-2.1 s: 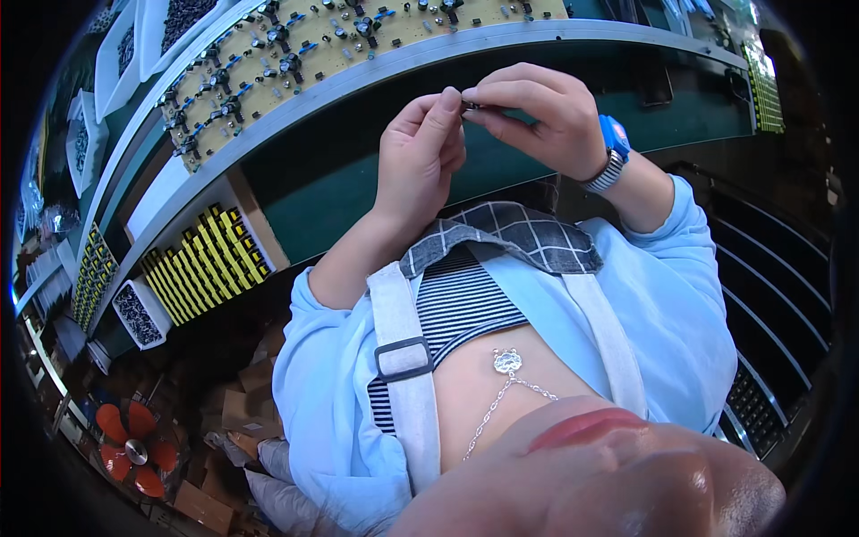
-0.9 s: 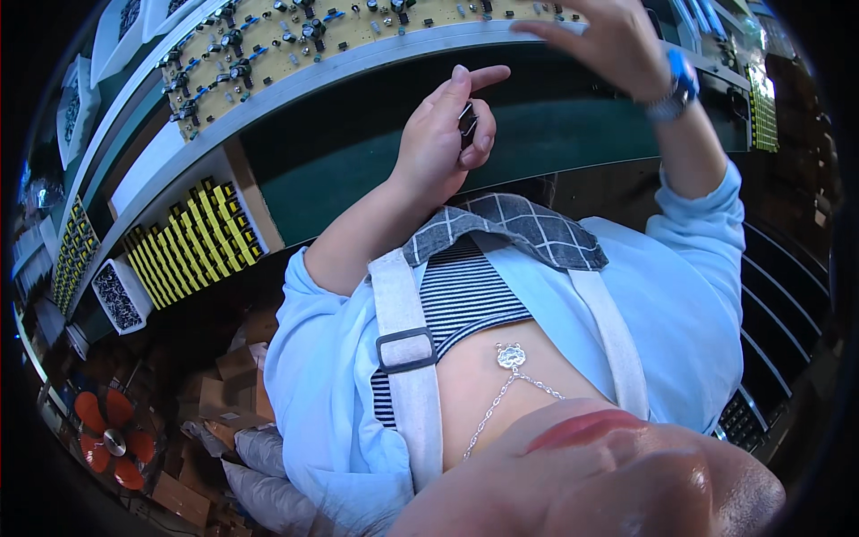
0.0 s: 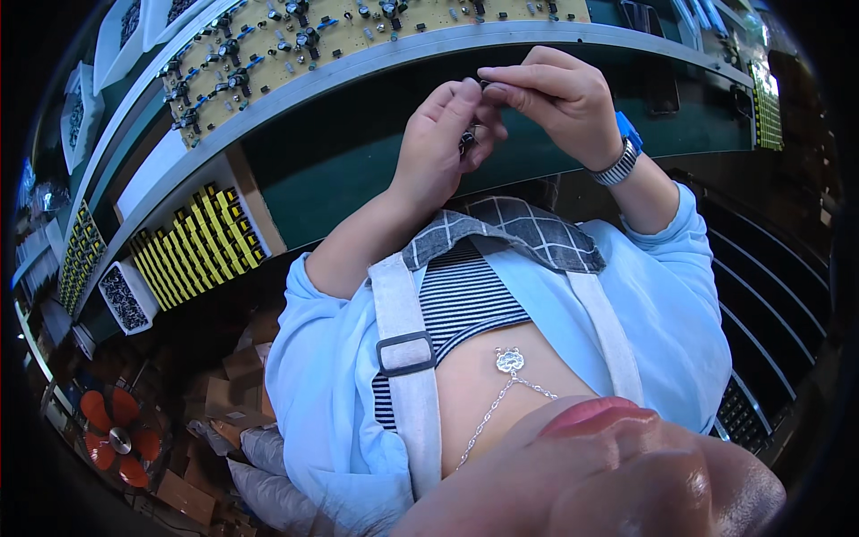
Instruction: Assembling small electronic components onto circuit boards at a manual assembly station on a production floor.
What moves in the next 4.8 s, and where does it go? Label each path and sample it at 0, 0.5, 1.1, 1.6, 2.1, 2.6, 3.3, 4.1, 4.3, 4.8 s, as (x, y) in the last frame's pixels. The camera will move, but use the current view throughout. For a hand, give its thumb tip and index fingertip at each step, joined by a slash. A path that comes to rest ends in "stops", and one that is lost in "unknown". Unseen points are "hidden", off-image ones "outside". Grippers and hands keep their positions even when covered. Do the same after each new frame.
handful of small black components: (467, 138) (450, 129) (462, 123) (475, 138) (457, 133) (468, 134) (455, 128) stops
small black component with leads: (482, 83) (499, 100) hidden hidden hidden hidden hidden hidden hidden hidden
small black component with leads: hidden hidden hidden hidden hidden (474, 94) (504, 109) hidden hidden hidden
left hand: (458, 75)/(493, 96) (497, 116)/(491, 78) (465, 76)/(495, 81) (485, 95)/(502, 97) (456, 80)/(494, 79) (451, 76)/(493, 77) (507, 127)/(506, 93) (449, 70)/(485, 71) (454, 78)/(486, 77) (436, 64)/(505, 80)
right hand: (500, 99)/(487, 81) (512, 114)/(494, 112) outside outside outside (490, 104)/(484, 86) (513, 108)/(493, 116) outside outside outside

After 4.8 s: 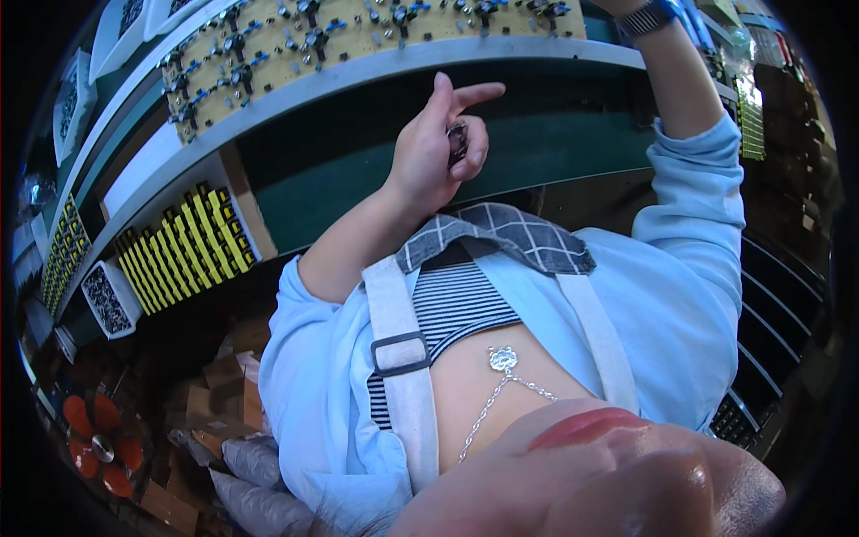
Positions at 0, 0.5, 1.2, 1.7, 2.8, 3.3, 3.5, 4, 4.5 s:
handful of small black components: (456, 142) (469, 156) hidden hidden hidden (470, 150) (467, 151) (469, 145) (473, 146)
left hand: (437, 75)/(501, 93) (437, 78)/(503, 117) (497, 125)/(505, 132) (505, 133)/(508, 109) (486, 106)/(506, 112) (483, 122)/(499, 94) (477, 120)/(497, 93) (465, 102)/(505, 84) (455, 93)/(500, 79)
right hand: outside (473, 132)/(466, 116) (516, 116)/(495, 107) (518, 127)/(498, 121) (525, 108)/(514, 93) (578, 17)/(576, 12) (574, 17)/(572, 15) (575, 32)/(576, 18) (504, 121)/(497, 100)

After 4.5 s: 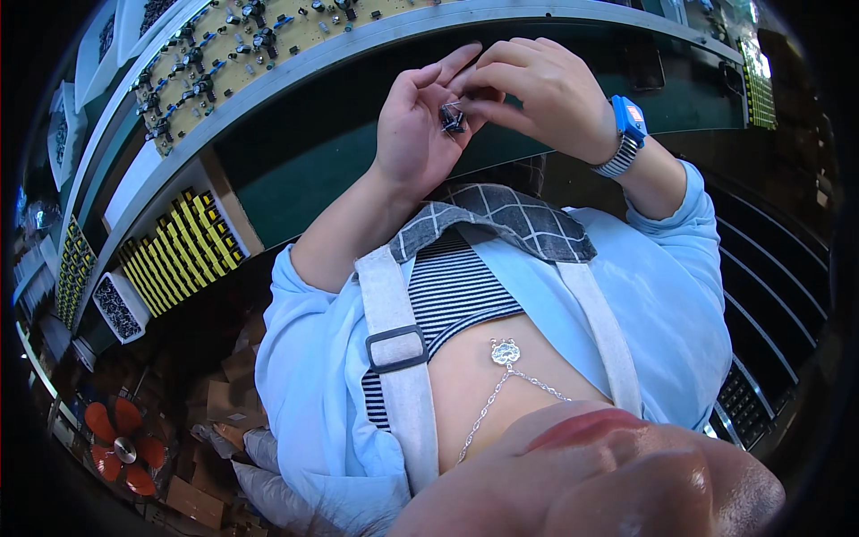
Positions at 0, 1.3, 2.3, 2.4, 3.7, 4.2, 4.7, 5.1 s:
small black component with leads: (460, 97) (482, 78) hidden hidden hidden hidden hidden hidden
left hand: (423, 64)/(476, 44) (456, 79)/(481, 73) (442, 81)/(472, 65) (441, 74)/(476, 60) (472, 88)/(491, 80) (496, 115)/(491, 77) (449, 67)/(475, 75) (446, 63)/(490, 73)
right hand: (481, 88)/(471, 66) (522, 42)/(517, 18) outside outside (494, 87)/(477, 71) (499, 86)/(482, 97) (486, 89)/(473, 61) outside

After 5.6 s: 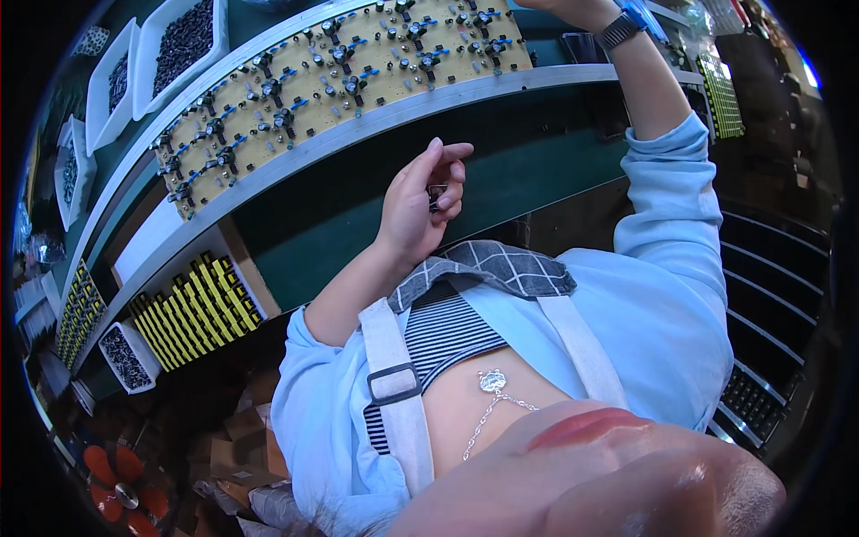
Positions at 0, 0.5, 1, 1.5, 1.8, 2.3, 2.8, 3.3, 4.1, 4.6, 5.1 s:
white tray of green capacitors: (71, 176) (71, 176) (71, 176) (71, 176) (70, 160) (70, 162) (72, 183) (391, 212) (387, 198) (394, 201) (400, 197)
white paper slip: hidden hidden hidden hidden hidden hidden hidden (476, 213) (626, 130) stops
green cylindrical capacitor: hidden hidden hidden hidden hidden hidden hidden hidden hidden (425, 180) (491, 78)
left hand: (432, 141)/(468, 149) (439, 137)/(476, 148) (156, 300)/(174, 275) (82, 310)/(72, 310) (81, 171)/(70, 161) (84, 176)/(86, 168) (76, 263)/(76, 256) (319, 284)/(319, 283) (312, 264)/(319, 258) (315, 272)/(339, 253) (437, 224)/(458, 204)
right hand: outside (509, 1)/outside (516, 20)/(507, 6) (456, 198)/(447, 192) (455, 198)/(448, 192) (455, 201)/(446, 196) (446, 171)/(424, 161) (479, 191)/(472, 157) (517, 131)/(509, 113) (444, 172)/(433, 162) (499, 74)/(488, 69)

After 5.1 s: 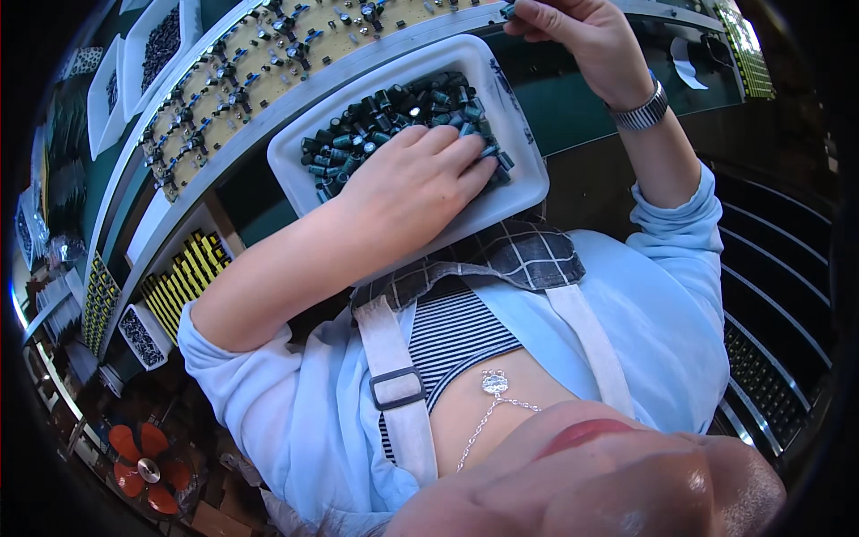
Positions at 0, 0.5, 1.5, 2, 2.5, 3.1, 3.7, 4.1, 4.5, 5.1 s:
green cylindrical capacitor: hidden hidden (433, 116) (428, 119) (433, 70) hidden hidden hidden hidden hidden
green cylindrical capacitor: hidden hidden hidden hidden hidden hidden hidden (435, 150) (458, 72) hidden
left hand: (457, 184)/(481, 160) (400, 201)/(421, 173) (427, 133)/(448, 109) (418, 133)/(446, 110) (404, 77)/(421, 55) (371, 13)/(373, 2) (390, 13)/(402, 2) (383, 18)/(384, 4) (385, 15)/(407, 1) (410, 89)/(437, 65)
right hand: (517, 6)/(504, 2) outside outside outside outside (497, 31)/(489, 6) (445, 173)/(428, 161) (453, 165)/(433, 147) (470, 92)/(458, 68) outside

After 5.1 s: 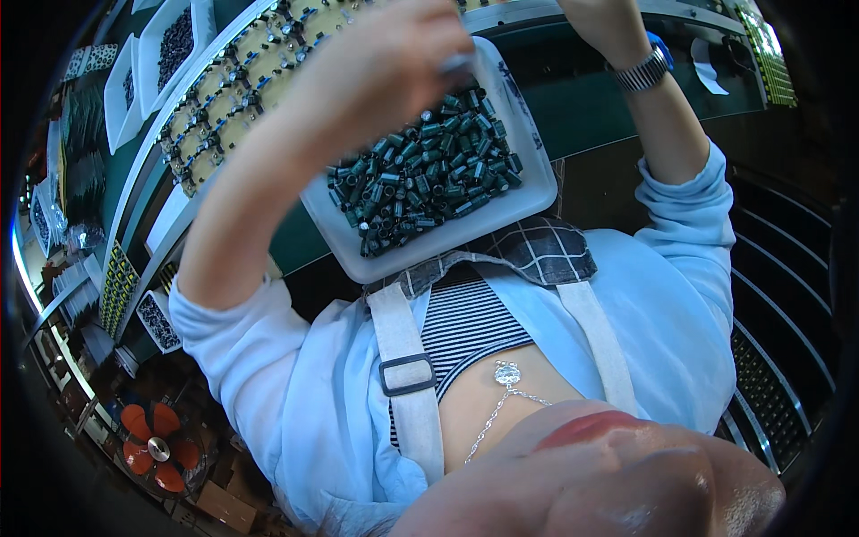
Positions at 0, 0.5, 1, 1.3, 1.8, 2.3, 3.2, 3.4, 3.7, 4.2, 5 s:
left hand: (445, 85)/(473, 63) (443, 182)/(450, 170) (439, 182)/(460, 161) (358, 51)/(374, 15) outside (352, 3)/outside (431, 201)/(435, 194) (439, 189)/(455, 172) (414, 99)/(431, 83) outside outside
right hand: outside outside outside (518, 60)/(504, 43) (483, 181)/(465, 171) (477, 180)/(455, 165) outside outside outside outside (465, 172)/(435, 160)

